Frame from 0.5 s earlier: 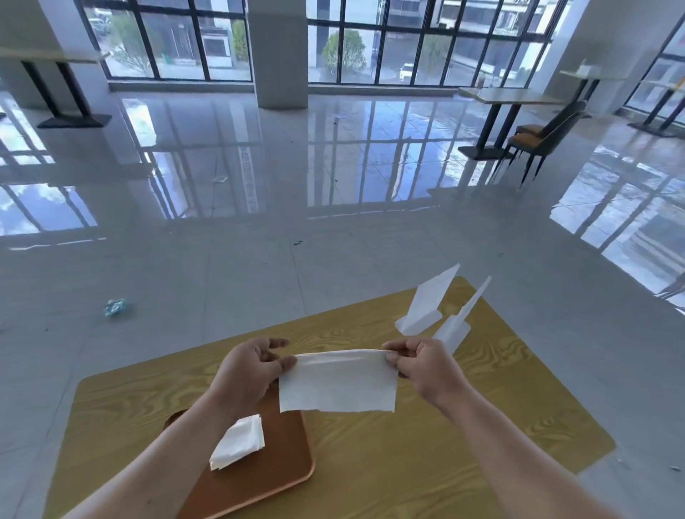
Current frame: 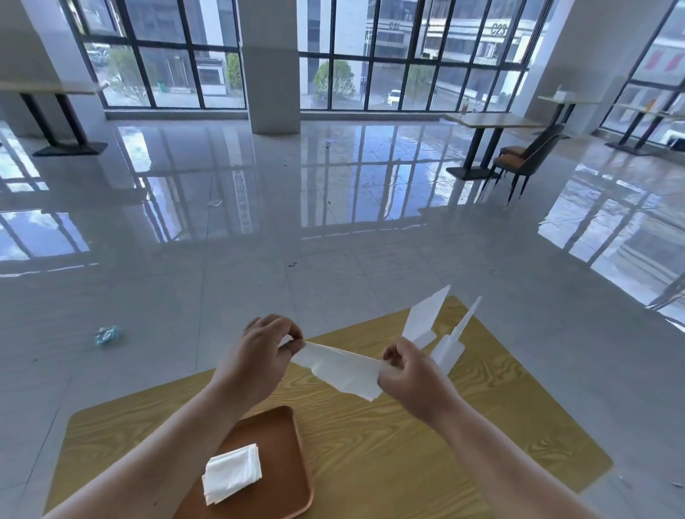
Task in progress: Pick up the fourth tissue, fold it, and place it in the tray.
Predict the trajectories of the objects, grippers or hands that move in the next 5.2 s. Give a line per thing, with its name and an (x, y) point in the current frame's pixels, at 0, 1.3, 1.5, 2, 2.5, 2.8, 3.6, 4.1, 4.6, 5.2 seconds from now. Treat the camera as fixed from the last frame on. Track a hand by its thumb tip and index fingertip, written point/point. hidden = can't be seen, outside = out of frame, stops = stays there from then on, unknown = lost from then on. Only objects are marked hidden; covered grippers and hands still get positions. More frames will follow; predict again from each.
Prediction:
white paper tissue: (340, 369) (315, 400) (313, 395) (303, 384) (285, 373) (273, 400) (234, 448) (236, 473) stops
left hand: (299, 341)/(299, 343) (303, 405)/(299, 390) (304, 393)/(298, 386) (297, 371)/(296, 366) (259, 381)/(273, 371) (238, 380)/(258, 388) (211, 441)/(204, 459) (207, 465)/(206, 476) (230, 510)/(231, 475) (238, 508)/(236, 468)
right hand: (382, 373)/(382, 364) (338, 388)/(329, 385) (336, 380)/(330, 381) (312, 371)/(307, 373) (301, 370)/(289, 365) (288, 378)/(276, 381) (254, 437)/(253, 441) (254, 460)/(257, 468) (240, 482)/(234, 464) (243, 491)/(236, 462)

